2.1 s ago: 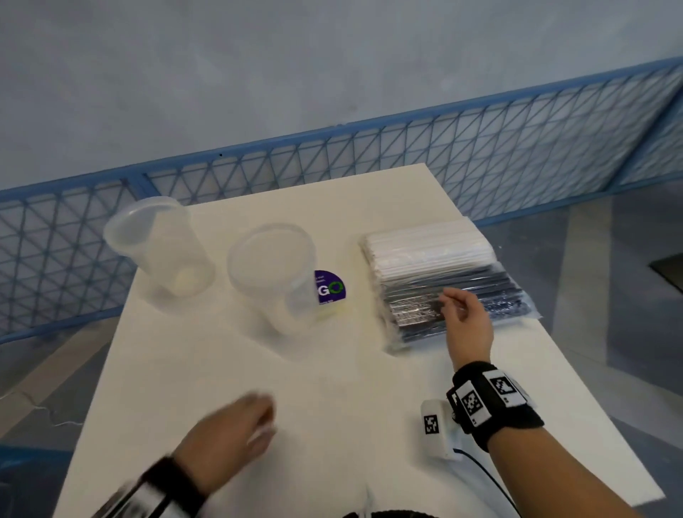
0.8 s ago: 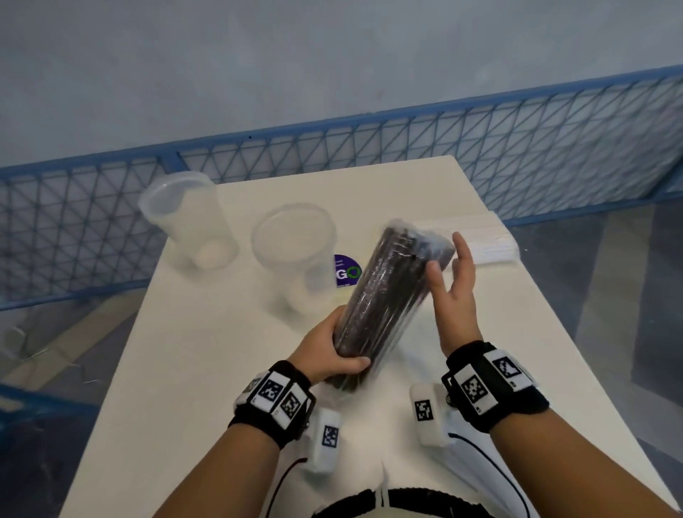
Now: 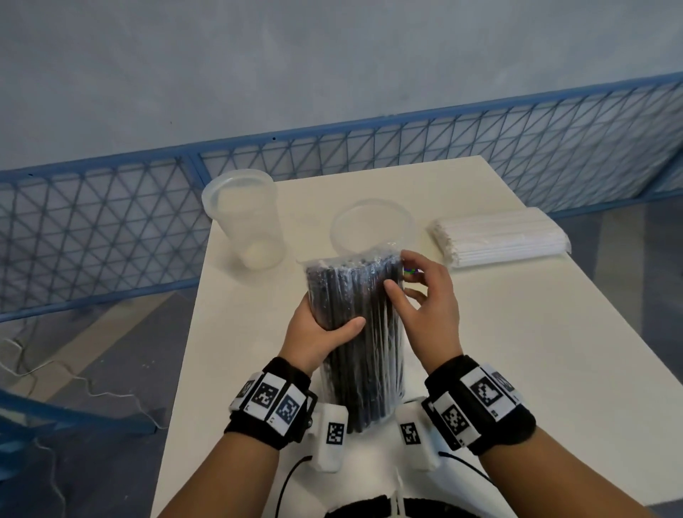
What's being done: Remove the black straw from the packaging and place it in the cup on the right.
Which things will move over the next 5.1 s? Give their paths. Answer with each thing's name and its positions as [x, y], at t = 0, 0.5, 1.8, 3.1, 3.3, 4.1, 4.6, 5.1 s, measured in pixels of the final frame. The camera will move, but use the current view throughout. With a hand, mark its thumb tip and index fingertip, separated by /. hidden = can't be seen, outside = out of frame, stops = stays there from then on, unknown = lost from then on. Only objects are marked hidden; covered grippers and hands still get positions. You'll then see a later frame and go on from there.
clear plastic pack of black straws: [359, 336] [350, 327] [321, 274] [309, 330] [320, 332] [332, 320] [330, 322] [342, 315]
left hand: [363, 321]/[345, 291] [352, 321]/[335, 284] [244, 270]/[239, 273] [290, 298]/[254, 270] [310, 302]/[282, 256] [345, 295]/[314, 240] [334, 298]/[305, 243] [349, 301]/[327, 249]
right hand: [388, 281]/[403, 253] [365, 288]/[374, 251] [392, 285]/[399, 233] [344, 319]/[325, 274] [336, 283]/[337, 234] [357, 251]/[359, 245] [355, 261]/[340, 229] [350, 204]/[371, 205]

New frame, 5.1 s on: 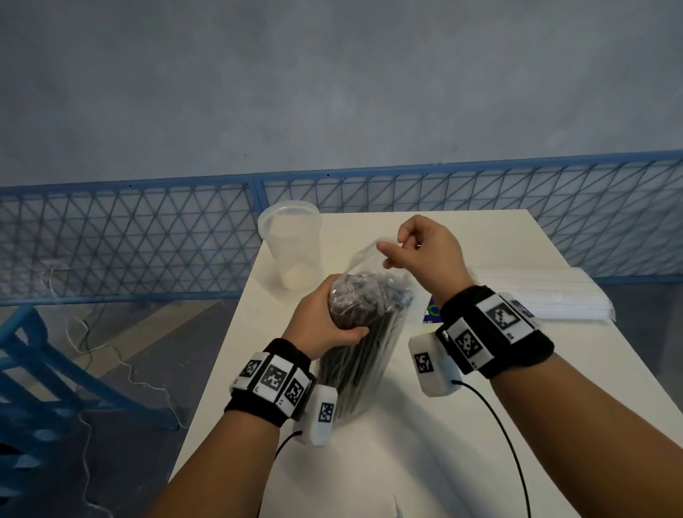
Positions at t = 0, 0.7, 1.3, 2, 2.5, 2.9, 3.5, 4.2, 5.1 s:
bunch of wrapped black straws: hidden hidden hidden [382, 268] [378, 276] [376, 270] [387, 261] [402, 243] [460, 202]
left hand: [367, 329]/[355, 279] [370, 331]/[353, 284] [379, 328]/[355, 280] [376, 337]/[357, 296] [356, 260]/[358, 262] [350, 265]/[343, 253] [357, 266]/[343, 244] [356, 267]/[342, 247] [331, 260]/[322, 255]
right hand: [378, 242]/[397, 245] [365, 301]/[359, 274] [368, 294]/[363, 293] [375, 270]/[400, 257] [358, 281]/[361, 271] [364, 247]/[360, 242] [366, 238]/[372, 240] [369, 267]/[369, 259] [432, 198]/[434, 201]

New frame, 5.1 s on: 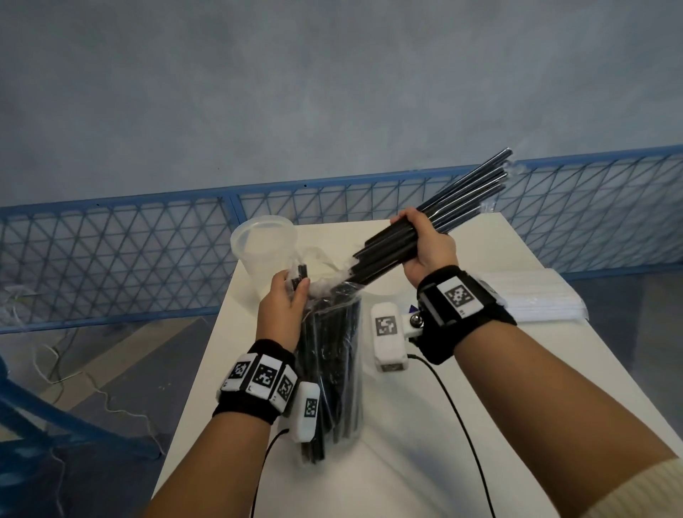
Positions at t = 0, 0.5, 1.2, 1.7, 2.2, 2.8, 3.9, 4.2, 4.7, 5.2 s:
clear plastic pack of black straws: [329, 363] [322, 350] [331, 345] [327, 352] [325, 360] [327, 356] [326, 356] [328, 355] [334, 356] [340, 354]
bunch of wrapped black straws: [424, 222] [451, 197] [372, 276] stops
bunch of wrapped black straws: hidden hidden hidden hidden hidden hidden hidden hidden [339, 299] [352, 292]
left hand: [304, 278]/[296, 273] [287, 270]/[281, 270] [306, 267]/[298, 262] [337, 329]/[297, 280] [336, 337]/[297, 302] [342, 335]/[306, 308] [344, 354]/[302, 288] [345, 355]/[317, 293] [344, 348]/[322, 294] [348, 345]/[325, 296]
right hand: [402, 211]/[404, 215] [422, 202]/[428, 203] [388, 223]/[407, 212] [340, 280]/[346, 288] [354, 308]/[344, 282] [343, 297]/[343, 285] [324, 329]/[324, 307] [323, 326]/[325, 308] [324, 309]/[335, 287] [339, 260]/[347, 254]

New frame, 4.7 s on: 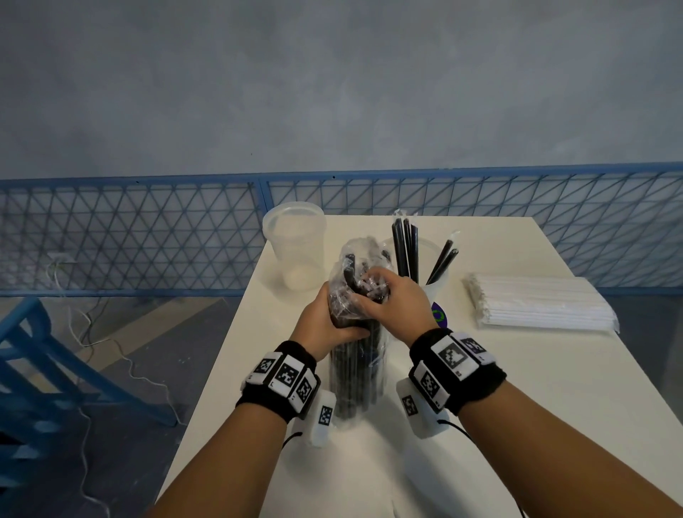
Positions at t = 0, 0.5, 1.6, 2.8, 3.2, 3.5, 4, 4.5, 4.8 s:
bunch of wrapped black straws: [368, 284] [383, 276] [440, 227] [445, 254] [435, 258] stops
left hand: [368, 332]/[349, 280] [371, 331]/[352, 281] [365, 319]/[348, 287] [366, 321]/[347, 288] [364, 318]/[343, 285] [364, 321]/[341, 287] [363, 321]/[348, 285] [360, 321]/[339, 282] [367, 324]/[348, 289]
right hand: [352, 293]/[363, 273] [371, 246]/[379, 241] [405, 230]/[410, 230] [412, 244]/[401, 230] [384, 256]/[382, 254] [372, 274]/[385, 251] [365, 295]/[376, 252] [361, 308]/[364, 282] [353, 305]/[364, 288]

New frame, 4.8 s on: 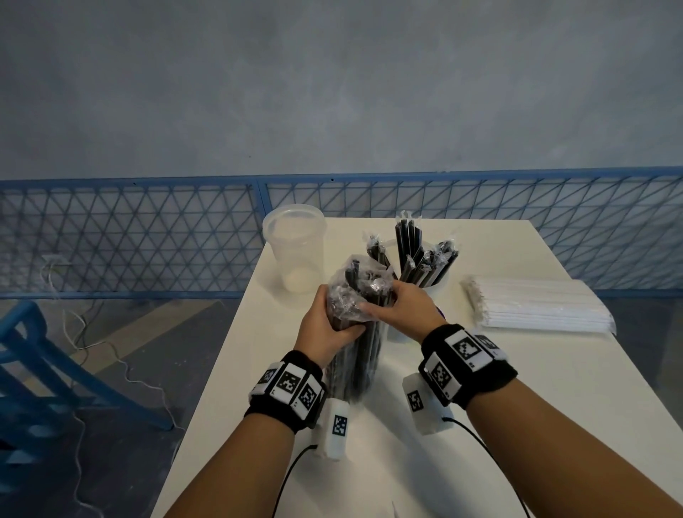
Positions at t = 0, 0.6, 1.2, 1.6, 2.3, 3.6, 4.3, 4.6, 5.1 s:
clear plastic pack of black straws: [354, 339] [360, 341] [367, 341] [362, 327] [335, 281] [326, 272] [321, 268] [320, 274] [324, 289]
clear plastic cup: [411, 294] [411, 294] [411, 294] [411, 294] [380, 281] [384, 276] stops
single black straw: hidden hidden hidden [392, 236] [392, 236] hidden hidden [424, 261] [452, 178]
left hand: [369, 326]/[350, 291] [364, 328]/[347, 289] [370, 334]/[357, 298] [372, 311]/[345, 284] [334, 275]/[322, 252] [327, 268]/[307, 245] [328, 263]/[300, 251] [327, 265]/[300, 252] [329, 279]/[303, 258]
right hand: [355, 307]/[365, 290] [372, 271]/[382, 261] [370, 298]/[387, 274] [377, 266]/[368, 264] [366, 268]/[375, 236] [388, 288]/[404, 275] [398, 295]/[405, 291] [430, 287]/[435, 286] [497, 155]/[488, 167]

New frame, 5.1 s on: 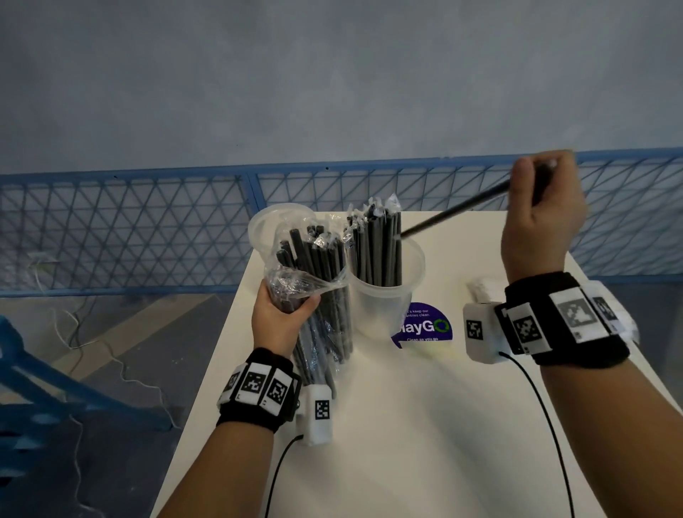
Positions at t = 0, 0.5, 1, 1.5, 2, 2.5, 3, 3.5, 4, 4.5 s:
clear plastic pack of black straws: [317, 308] [324, 316] [338, 342] [341, 349] [337, 354] [331, 356] [309, 349] [325, 340] [330, 342] [334, 357]
single black straw: [475, 201] [449, 231] [415, 269] [415, 269] [415, 269] [415, 269] [415, 269] [415, 269] hidden hidden
thick bunch of wrapped black straws: hidden hidden [358, 310] [375, 296] [389, 275] [418, 244] [471, 206] [392, 256] stops
left hand: [322, 297]/[292, 271] [330, 310]/[301, 280] [348, 334]/[327, 295] [354, 335]/[329, 299] [348, 340]/[329, 307] [343, 339]/[328, 310] [312, 323]/[293, 303] [328, 319]/[311, 296] [332, 319]/[318, 298] [357, 344]/[340, 300]
right hand: [525, 157]/[511, 172] [375, 248]/[398, 221] [333, 317]/[350, 282] [355, 275]/[364, 258] [374, 233]/[388, 219] [413, 195]/[426, 187] [499, 155]/[521, 156] [370, 262]/[388, 231] [380, 253]/[414, 217] [341, 328]/[350, 289]

